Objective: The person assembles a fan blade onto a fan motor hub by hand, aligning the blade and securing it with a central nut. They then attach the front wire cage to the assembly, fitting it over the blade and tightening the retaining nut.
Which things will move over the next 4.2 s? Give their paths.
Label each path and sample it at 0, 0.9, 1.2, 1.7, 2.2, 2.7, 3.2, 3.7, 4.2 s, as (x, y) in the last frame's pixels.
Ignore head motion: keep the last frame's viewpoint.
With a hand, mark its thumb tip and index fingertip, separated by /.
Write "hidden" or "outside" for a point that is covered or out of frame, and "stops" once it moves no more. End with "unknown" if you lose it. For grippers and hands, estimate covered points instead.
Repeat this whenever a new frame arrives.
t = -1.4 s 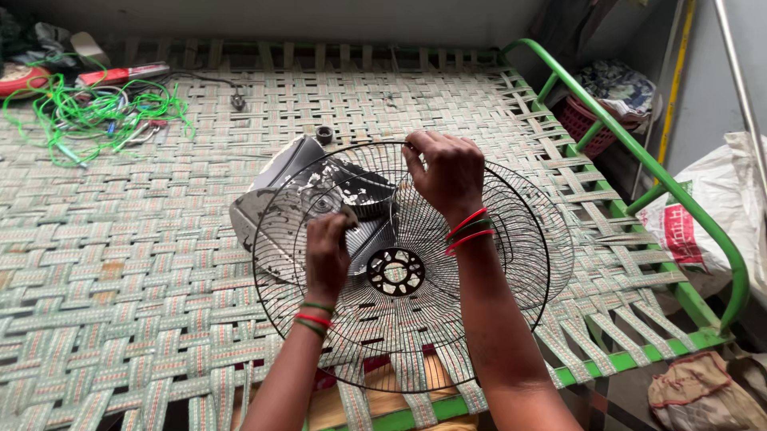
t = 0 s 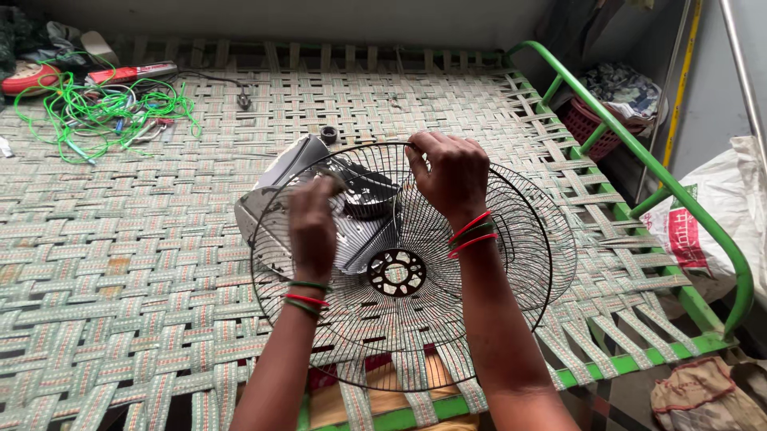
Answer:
small grey-brown scrubbing cloth: (333, 183) (356, 175) (368, 221) (386, 250) (374, 207) (331, 194) (374, 261) (380, 262) (332, 206)
left hand: (324, 196)/(329, 182) (338, 192)/(348, 170) (352, 223)/(366, 212) (367, 259)/(383, 249) (365, 220)/(372, 205) (331, 210)/(335, 204) (361, 266)/(368, 259) (363, 267)/(372, 260) (330, 217)/(328, 207)
right hand: (408, 147)/(415, 146) (409, 147)/(415, 149) (411, 148)/(417, 147) (416, 146)/(422, 144) (417, 146)/(422, 145) (418, 144)/(426, 144) (420, 144)/(428, 145) stops

